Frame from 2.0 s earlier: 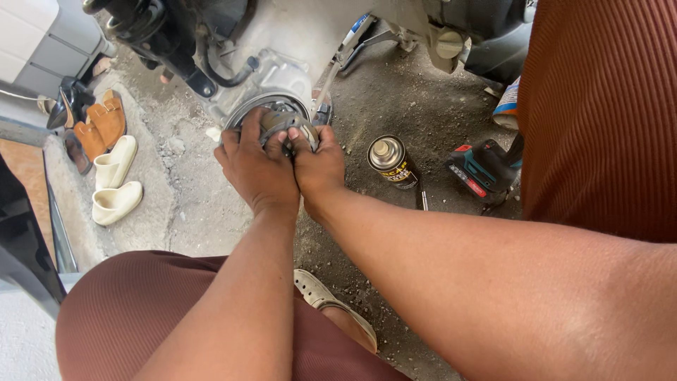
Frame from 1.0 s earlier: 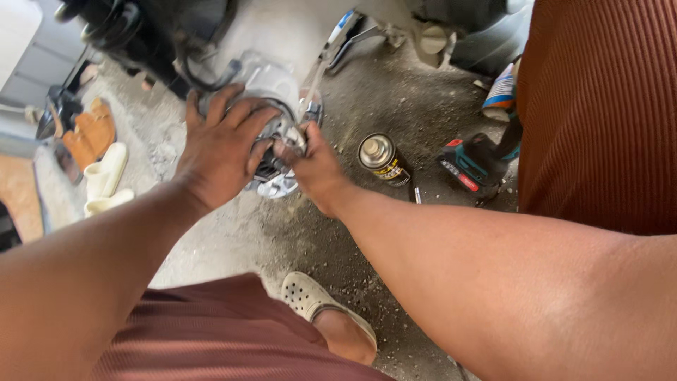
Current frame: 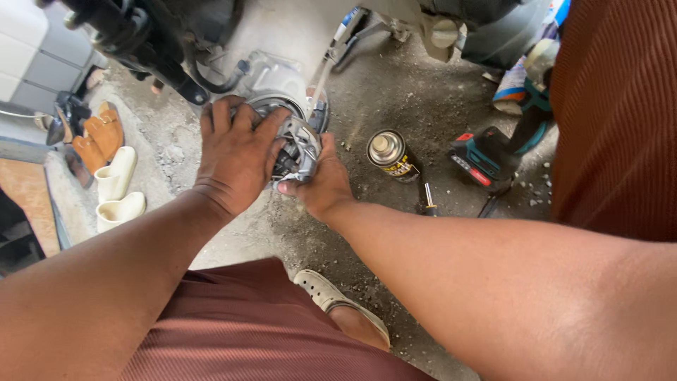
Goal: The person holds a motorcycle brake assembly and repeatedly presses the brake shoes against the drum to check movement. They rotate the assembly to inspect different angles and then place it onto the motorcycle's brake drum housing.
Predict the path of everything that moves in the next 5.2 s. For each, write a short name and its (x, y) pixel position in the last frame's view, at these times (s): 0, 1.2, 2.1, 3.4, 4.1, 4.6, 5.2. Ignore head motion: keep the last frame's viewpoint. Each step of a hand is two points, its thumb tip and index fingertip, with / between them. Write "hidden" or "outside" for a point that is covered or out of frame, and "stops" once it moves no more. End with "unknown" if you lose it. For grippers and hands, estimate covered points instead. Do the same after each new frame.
silver brake shoe assembly: (290, 150) (290, 150) (280, 139) (271, 159) (280, 154) (282, 158) (287, 171)
left hand: (280, 144)/(287, 111) (280, 142)/(267, 109) (263, 141)/(247, 107) (261, 185)/(250, 144) (267, 180)/(261, 144) (269, 184)/(265, 152) (275, 193)/(270, 160)
right hand: (281, 189)/(310, 145) (278, 184)/(283, 141) (276, 177)/(284, 132) (293, 171)/(296, 132) (297, 178)/(306, 131) (299, 177)/(301, 132) (310, 192)/(297, 150)

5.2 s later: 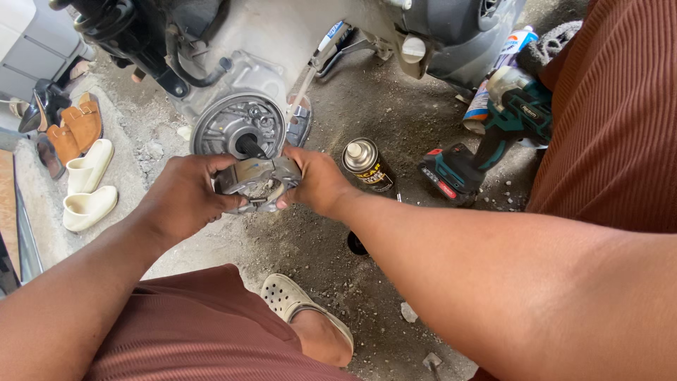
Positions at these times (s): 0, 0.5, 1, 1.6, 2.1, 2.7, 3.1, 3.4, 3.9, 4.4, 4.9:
silver brake shoe assembly: (257, 184) (274, 202) (265, 170) (285, 178) (257, 154) (251, 156) (247, 155) stops
left hand: (240, 205)/(241, 171) (248, 191)/(253, 197) (284, 196)/(303, 180) (270, 163)/(288, 175) (235, 173)/(229, 139) (228, 185)/(217, 150) (224, 175)/(215, 132) (225, 172)/(219, 133) (223, 168)/(213, 129) (221, 173)/(208, 135) (221, 174)/(209, 147)
right hand: (278, 207)/(270, 163) (303, 180)/(283, 161) (305, 160)/(291, 183) (296, 171)/(293, 138) (287, 162)/(277, 125) (285, 157)/(278, 125) (270, 165)/(275, 135) (270, 166)/(278, 138) (266, 159)/(278, 135) (272, 172)/(285, 125) (275, 171)/(267, 135)

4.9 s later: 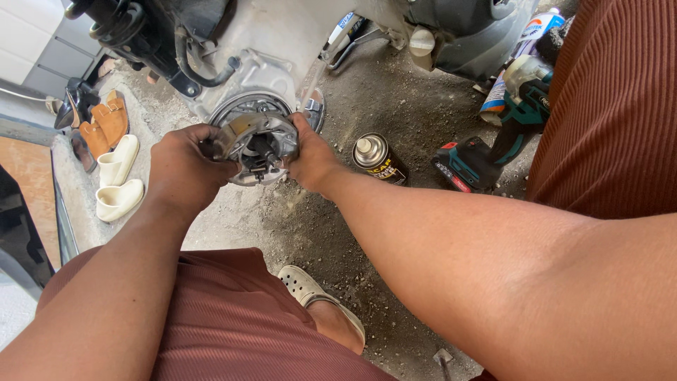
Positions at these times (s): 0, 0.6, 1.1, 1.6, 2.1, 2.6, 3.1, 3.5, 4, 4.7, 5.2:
silver brake shoe assembly: (258, 148) (256, 148) (265, 151) (249, 149) (263, 149) (269, 162) (279, 178) (269, 160) (261, 151) (257, 147) (258, 146)
left hand: (237, 169)/(224, 144) (238, 163)/(222, 131) (245, 156)/(229, 134) (222, 141)/(219, 118) (219, 118)/(231, 116) (221, 131)/(239, 126) (263, 141)/(276, 148) (266, 151)/(257, 132) (254, 140)/(239, 119) (258, 139)/(250, 122) (259, 139)/(238, 117)
right hand: (287, 163)/(278, 129) (280, 169)/(285, 121) (278, 162)/(294, 127) (289, 125)/(276, 136) (271, 146)/(279, 139) (268, 140)/(278, 134) (281, 134)/(278, 142) (278, 146)/(276, 132) (268, 127)/(294, 114) (265, 128)/(269, 117) (272, 130)/(281, 121)

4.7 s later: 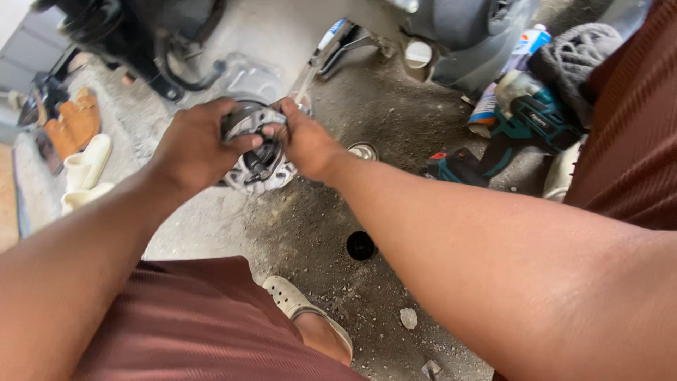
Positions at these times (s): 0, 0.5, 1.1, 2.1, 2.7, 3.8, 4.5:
silver brake shoe assembly: (257, 149) (258, 148) (262, 158) (268, 164) (250, 161) (249, 158) (250, 164)
left hand: (260, 141)/(252, 122) (261, 141)/(239, 115) (272, 144)/(242, 118) (265, 153)/(245, 130) (248, 150)/(232, 127) (247, 149)/(228, 120) (248, 152)/(234, 127)
right hand: (266, 128)/(271, 117) (274, 132)/(284, 122) (284, 149)/(290, 124) (273, 141)/(279, 134) (260, 161)/(271, 139) (263, 156)/(274, 141) (262, 162)/(266, 137)

